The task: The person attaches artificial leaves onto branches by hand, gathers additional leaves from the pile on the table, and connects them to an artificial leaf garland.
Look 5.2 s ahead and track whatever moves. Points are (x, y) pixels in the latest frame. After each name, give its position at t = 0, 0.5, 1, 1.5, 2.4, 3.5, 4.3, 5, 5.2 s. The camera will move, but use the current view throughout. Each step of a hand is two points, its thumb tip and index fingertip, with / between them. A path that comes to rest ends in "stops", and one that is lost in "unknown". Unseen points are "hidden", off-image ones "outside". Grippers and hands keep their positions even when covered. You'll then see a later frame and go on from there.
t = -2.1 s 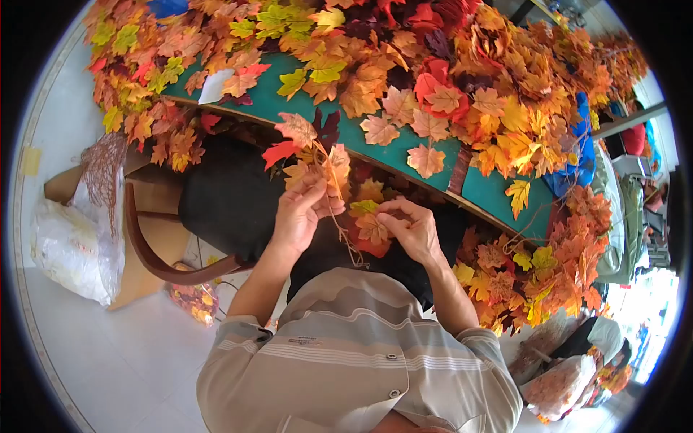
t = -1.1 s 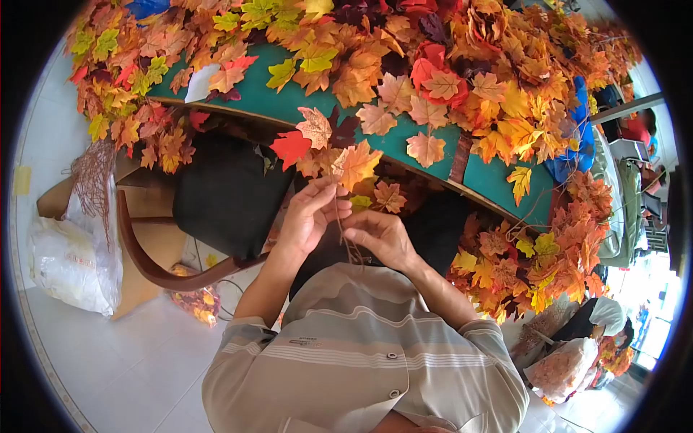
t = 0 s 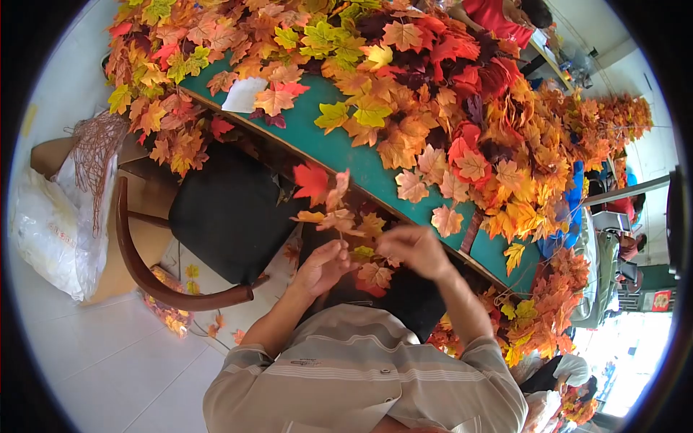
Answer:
artificial maple leaf branch: (336, 216) (327, 214) (329, 224) (361, 246) (377, 245) (378, 246) (383, 251) (381, 249) (380, 243)
yellow-green leaf sprig: (351, 114) (340, 108) (408, 257) (390, 291) (391, 298) (382, 299) (375, 268) (373, 261) (374, 255)
yellow-orange leaf sprig: (524, 208) (524, 208) (524, 208) (524, 208) (524, 208) (524, 208) (524, 208) (559, 215) (530, 248)
left hand: (336, 246)/(345, 244) (330, 244)/(336, 243) (333, 249)/(341, 249) (391, 279)/(390, 276) (381, 290)/(381, 289) (372, 289)/(376, 283) (379, 279)/(384, 267) (381, 272)/(386, 261) (382, 264)/(387, 252)
right hand: (384, 247)/(381, 244) (348, 108)/(352, 104) (415, 256)/(421, 255) (394, 292)/(394, 288) (390, 298)/(392, 294) (388, 294)/(391, 290) (544, 210)/(541, 214) (570, 221)/(570, 227) (544, 258)/(551, 263)

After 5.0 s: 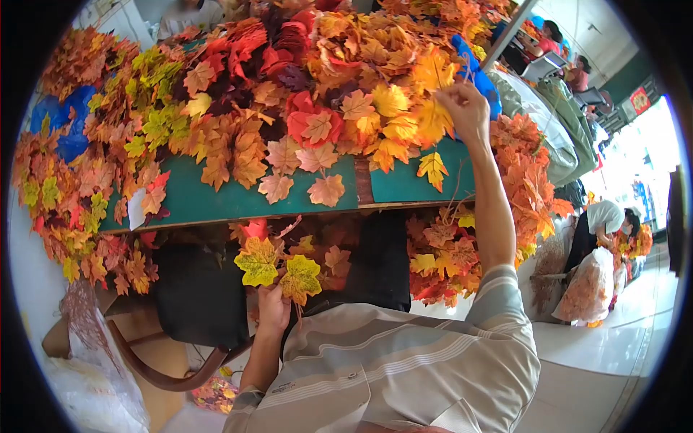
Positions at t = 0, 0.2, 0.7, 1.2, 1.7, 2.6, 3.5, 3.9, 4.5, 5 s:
artificial maple leaf branch: (273, 258) (265, 254) (271, 257) (278, 254) (275, 260) (282, 269) (291, 262) (290, 259) (287, 257) (286, 251)
yellow-green leaf sprig: (278, 271) (272, 265) (279, 263) (287, 257) (278, 259) (275, 280) (276, 286) (275, 281) (291, 268) (284, 254)
yellow-orange leaf sprig: (435, 97) (410, 156) (415, 151) (391, 243) (339, 285) (314, 276) (342, 308) (339, 313) (343, 308) (345, 305)
yellow pointed leaf sprig: hidden (393, 144) (349, 186) (330, 186) stops
left hand: (285, 276)/(286, 264) (278, 270)/(278, 257) (283, 270)/(287, 260) (291, 266)/(292, 254) (294, 273)/(295, 268) (294, 276)/(301, 265) (298, 282)/(300, 277) (295, 276)/(298, 268) (308, 280)/(300, 266) (309, 271)/(299, 251)
right hand: (440, 95)/(448, 99) (415, 158)/(426, 156) (419, 114)/(415, 118) (361, 220)/(365, 219) (314, 278)/(314, 271) (287, 258)/(287, 252) (325, 291)/(323, 283) (322, 291)/(319, 285) (325, 283)/(324, 277) (324, 285)/(324, 279)

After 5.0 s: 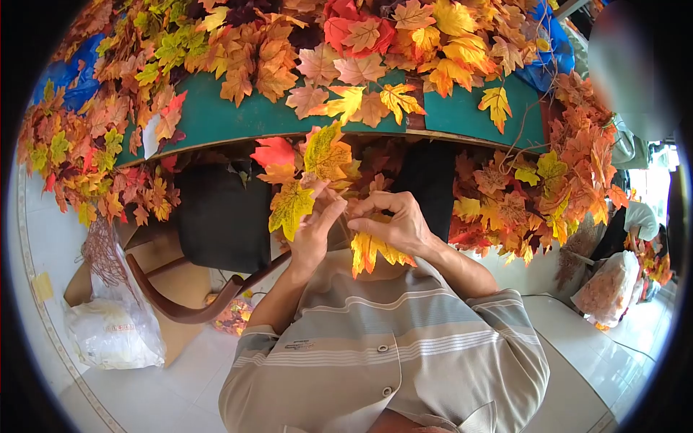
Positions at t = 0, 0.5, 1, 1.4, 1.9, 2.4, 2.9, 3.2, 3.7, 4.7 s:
artificial maple leaf branch: (312, 179) (306, 185) (314, 189) (317, 184) (298, 191) (288, 182) (300, 183) (305, 191) (310, 189) (304, 184)
yellow-green leaf sprig: (310, 182) (310, 184) (327, 194) (326, 195) (303, 198) (290, 184) (308, 188) (297, 181) (298, 182) (290, 174)
yellow-orange leaf sprig: (376, 247) (371, 246) (372, 246) (378, 248) (361, 235) (346, 228) (344, 230) (325, 211) (326, 200) (336, 166)
tan leaf sprig: (362, 35) (362, 35) (362, 35) (362, 35) (362, 35) (362, 35) (362, 35) (362, 35) (362, 34) (358, 220)
left hand: (339, 204)/(328, 178) (339, 206)/(331, 191) (347, 215)/(338, 195) (348, 215)/(343, 199) (330, 220)/(327, 207) (329, 219)/(331, 215) (323, 225)/(329, 227) (315, 220)/(321, 219) (315, 213)/(324, 209) (319, 206)/(327, 205)
right hand: (355, 225)/(356, 217) (352, 228)/(352, 219) (352, 228)/(351, 221) (352, 226)/(350, 211) (336, 211)/(338, 208) (319, 198)/(326, 194) (330, 211)/(335, 203) (383, 54)/(385, 46) (387, 22)/(390, 18) (338, 219)/(339, 212)

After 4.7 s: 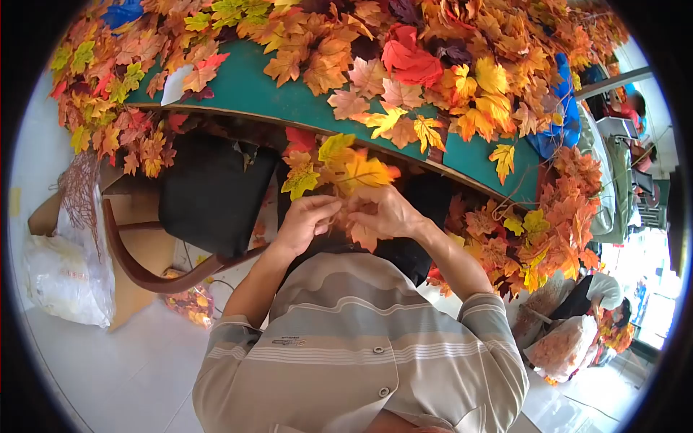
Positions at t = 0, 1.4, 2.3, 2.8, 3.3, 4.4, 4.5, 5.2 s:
yellow-green leaf sprig: (318, 166) (308, 163) (318, 144) (323, 145) (333, 162) (336, 166) (334, 164) (343, 163)
yellow-orange leaf sprig: (364, 171) (317, 203) (327, 173) (326, 170) (324, 178) (321, 175) (317, 174) (324, 177)
tan leaf sprig: (366, 227) (363, 239) (366, 210) (366, 208) (346, 207) (358, 193) (356, 184) (369, 184)
red leaf sprig: (410, 60) (410, 60) (410, 60) (410, 60) (410, 60) (465, 139) (411, 207) (373, 248)
left hand: (338, 203)/(344, 205) (335, 209)/(346, 213) (333, 217)/(340, 214) (321, 200)/(333, 209) (316, 195)/(323, 202) (328, 188)/(337, 195) (329, 189)/(338, 194) (340, 204)/(346, 204)
right hand: (354, 220)/(356, 214) (353, 220)/(351, 220) (357, 182)/(357, 185) (355, 184)/(357, 188) (415, 73)/(417, 71) (446, 90)/(443, 95) (386, 175)/(390, 171) (359, 225)/(355, 217)

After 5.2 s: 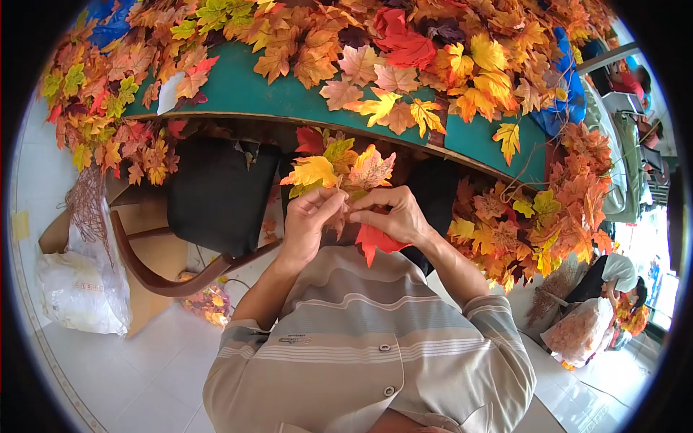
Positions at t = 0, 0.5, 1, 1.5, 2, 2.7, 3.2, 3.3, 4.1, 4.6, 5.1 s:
left hand: (337, 197)/(344, 196) (341, 196)/(348, 196) (339, 206)/(346, 210) (335, 204)/(342, 210) (337, 206)/(343, 212) (337, 200)/(344, 203) (341, 201)/(347, 205) (339, 200)/(346, 204) (338, 200)/(347, 206) (338, 197)/(342, 203) (342, 204)/(347, 211)

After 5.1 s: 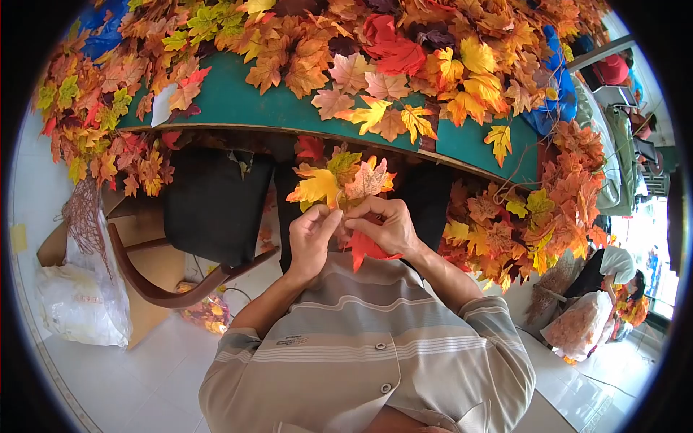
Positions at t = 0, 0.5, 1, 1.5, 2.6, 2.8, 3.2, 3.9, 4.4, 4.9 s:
artificial maple leaf branch: (339, 184) (342, 186) (341, 184) (339, 183) (338, 183) (338, 184) (339, 177) (322, 172) (327, 172) (336, 172)
yellow-orange leaf sprig: (322, 186) (324, 190) (323, 188) (320, 186) (319, 185) (319, 184) (322, 179) (303, 168) (308, 160) (312, 157)
tan leaf sprig: (367, 181) (373, 181) (371, 181) (369, 180) (370, 180) (366, 174) (373, 166) (344, 158) (355, 159) (356, 149)
red leaf sprig: (366, 247) (368, 248) (368, 244) (366, 243) (363, 245) (375, 234) (373, 222) (357, 190) (365, 193) (369, 167)
orange leaf sprig: hidden hidden hidden hidden hidden hidden hidden outside outside (351, 227)
left hand: (337, 213)/(342, 220) (344, 220)/(345, 223) (339, 213)/(341, 216) (341, 214)/(340, 217) (342, 216)/(342, 218) (340, 207)/(346, 213) (338, 215)/(340, 211) (315, 199)/(318, 199) (320, 200)/(321, 198) (324, 195)/(329, 195)
right hand: (352, 223)/(350, 218) (354, 224)/(354, 221) (355, 222)/(354, 216) (353, 220)/(352, 216) (352, 220)/(351, 215) (358, 210)/(357, 208) (356, 198)/(353, 194) (321, 47)/(310, 41) (339, 6)/(340, 1) (341, 211)/(339, 205)

